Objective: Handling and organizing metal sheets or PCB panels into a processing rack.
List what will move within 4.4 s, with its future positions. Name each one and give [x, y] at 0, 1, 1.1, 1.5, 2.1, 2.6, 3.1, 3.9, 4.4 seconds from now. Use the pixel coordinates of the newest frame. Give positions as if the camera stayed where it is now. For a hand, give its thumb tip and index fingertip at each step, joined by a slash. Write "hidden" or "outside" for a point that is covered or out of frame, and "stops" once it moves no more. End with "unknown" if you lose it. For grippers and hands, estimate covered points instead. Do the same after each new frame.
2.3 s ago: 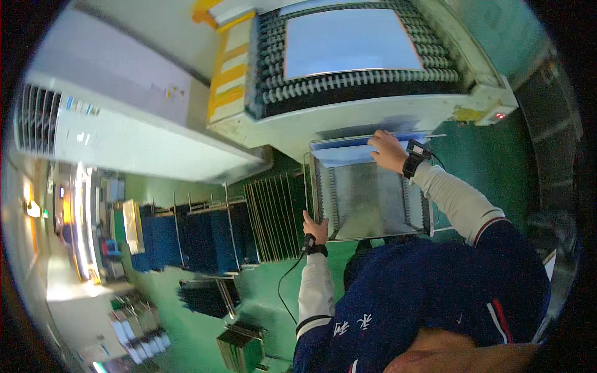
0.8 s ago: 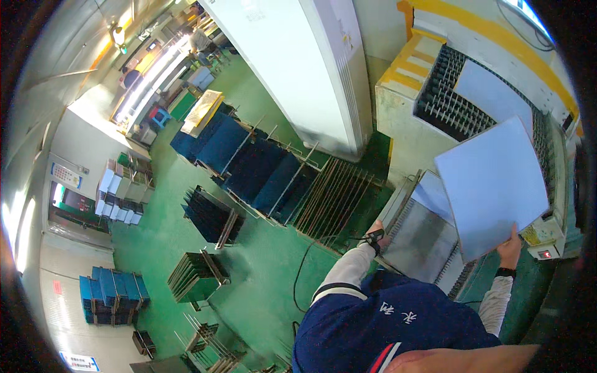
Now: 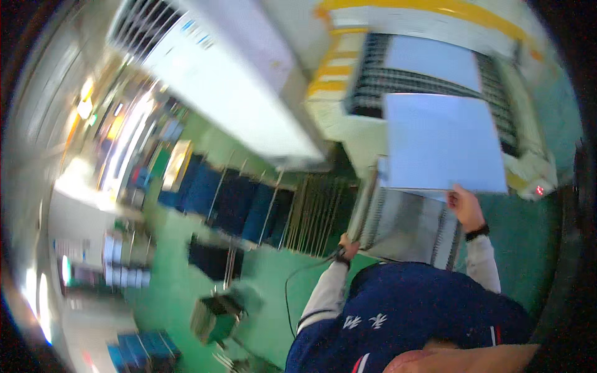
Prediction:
light blue panel: [442, 143] [460, 120] [460, 118] [455, 111] [441, 93] stops
light blue panel: [408, 180] [408, 180] [408, 180] [408, 180] [408, 180] [412, 178] [414, 182] [418, 182] [424, 182]
left hand: [359, 242]/[350, 235] [359, 272]/[354, 272] [356, 275]/[352, 276] [359, 280]/[359, 282] [366, 282]/[362, 284] [361, 286]/[358, 287] [356, 283]/[352, 285] [347, 274]/[344, 277] [331, 286]/[332, 289]
right hand: [459, 186]/[452, 192] [450, 150]/[441, 159] [450, 148]/[442, 157] [445, 142]/[439, 149] [427, 159]/[430, 160] [426, 170]/[425, 162] [429, 183]/[427, 170] [432, 157]/[434, 157] [426, 213]/[427, 207]

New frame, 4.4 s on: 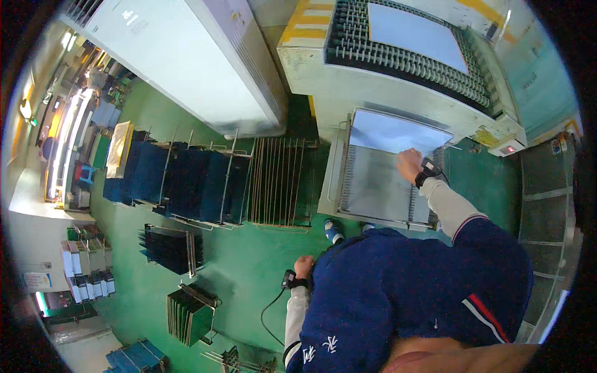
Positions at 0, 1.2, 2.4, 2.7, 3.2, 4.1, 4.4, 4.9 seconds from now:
light blue panel: [396, 135] [389, 131] [394, 127] [395, 121] [413, 83] [427, 52] [426, 41] [438, 27]
left hand: [311, 256]/[311, 259] [319, 248]/[317, 251] [326, 237]/[323, 239] [324, 241]/[321, 245] [322, 241]/[319, 244] [320, 243]/[317, 246] stops
right hand: [401, 166]/[401, 160] [397, 135]/[396, 121] [415, 100]/[416, 100] [406, 108]/[411, 105] [447, 74]/[446, 71] [448, 83]/[445, 84] [445, 78]/[437, 77] [402, 110]/[403, 111]

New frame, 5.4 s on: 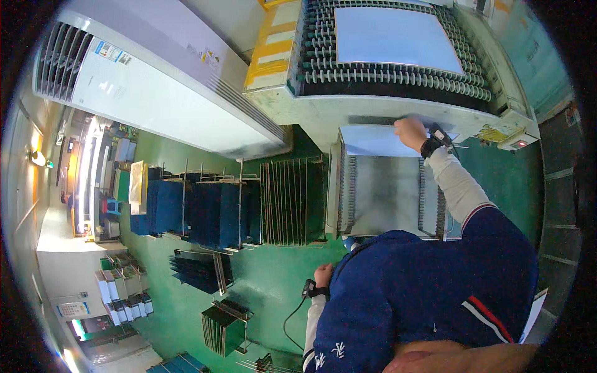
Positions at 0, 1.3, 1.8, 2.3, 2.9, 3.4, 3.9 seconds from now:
light blue panel: [382, 141] [425, 111] [427, 98] [433, 87] [426, 78] [380, 38] [380, 38]
left hand: [330, 264]/[329, 265] [328, 257]/[324, 258] [321, 256]/[321, 257] [324, 257]/[322, 257] [323, 257]/[320, 257] [323, 225]/[322, 223] [341, 212]/[331, 203]
right hand: [398, 132]/[401, 131] [430, 147]/[426, 151] [431, 135]/[426, 138] [434, 122]/[430, 126] [427, 110]/[425, 114] [427, 128]/[421, 138] [417, 241]/[417, 249]

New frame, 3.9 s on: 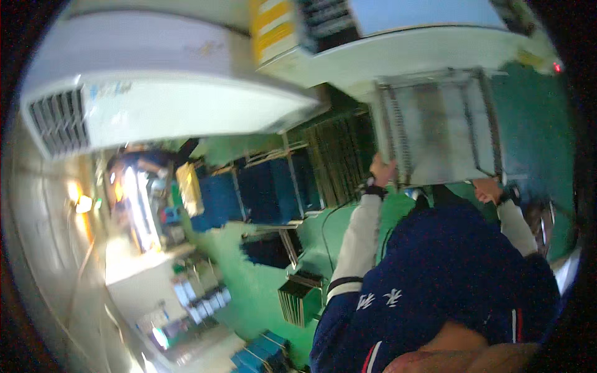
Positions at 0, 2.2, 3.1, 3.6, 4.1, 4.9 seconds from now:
slotted metal rack: [438, 131] [433, 152] [437, 147] stops
left hand: [394, 162]/[382, 155] [401, 198]/[388, 194] [402, 196]/[388, 193] [403, 193]/[389, 192] [404, 192]/[389, 190] [400, 177]/[396, 182]
right hand: [475, 180]/[477, 189] [432, 89]/[435, 89] [440, 82]/[443, 83] [436, 82]/[441, 79] [440, 80]/[438, 78] [482, 100]/[487, 96]

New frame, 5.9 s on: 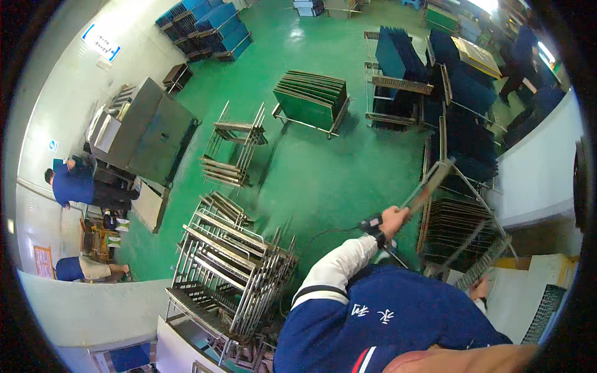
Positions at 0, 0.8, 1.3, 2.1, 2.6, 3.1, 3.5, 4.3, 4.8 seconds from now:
slotted metal rack: [448, 233] [341, 132] [250, 128] [218, 146] [230, 132] [230, 132] [230, 132] hidden hidden
left hand: [408, 209]/[402, 218] [287, 145]/[290, 151] [223, 157]/[226, 159] [207, 164]/[208, 172] [236, 161]/[236, 164] [259, 137]/[260, 140] [302, 122]/[302, 126] [339, 87]/[338, 90] [360, 47]/[357, 49]
right hand: [489, 275]/[480, 278] [393, 94]/[394, 104] [266, 82]/[268, 88] [217, 114]/[220, 115] [280, 133]/[284, 133] [300, 135]/[302, 139] [367, 175]/[369, 177] [383, 151]/[382, 152] [403, 89]/[401, 93]

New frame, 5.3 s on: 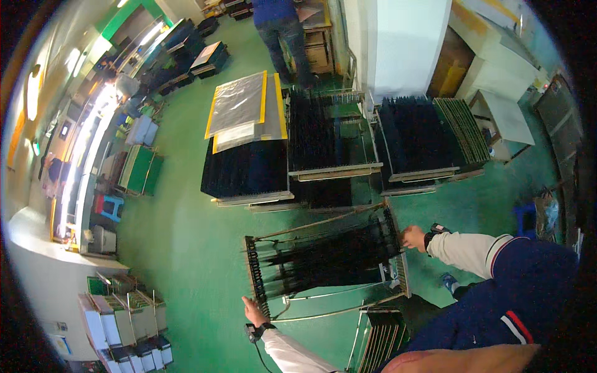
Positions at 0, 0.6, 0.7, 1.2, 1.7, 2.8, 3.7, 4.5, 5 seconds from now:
metal rack of dark blue panels: [326, 261] [328, 258] [332, 260] [389, 255] [475, 231] [533, 161] [516, 122] [514, 104] [514, 104]
left hand: [242, 300]/[249, 299] [241, 288]/[252, 286] [248, 293]/[259, 292] [316, 284]/[322, 286] [435, 231]/[436, 234] [519, 110]/[513, 113] [503, 90]/[503, 96] [504, 84]/[503, 90] [508, 157]/[505, 161]
right hand: [403, 235]/[401, 237] [407, 243]/[403, 241] [409, 240]/[406, 238] [456, 230]/[457, 233] [509, 231]/[508, 226] [554, 216]/[551, 217] [537, 144]/[537, 145] [535, 123]/[534, 126] [529, 169]/[531, 171]

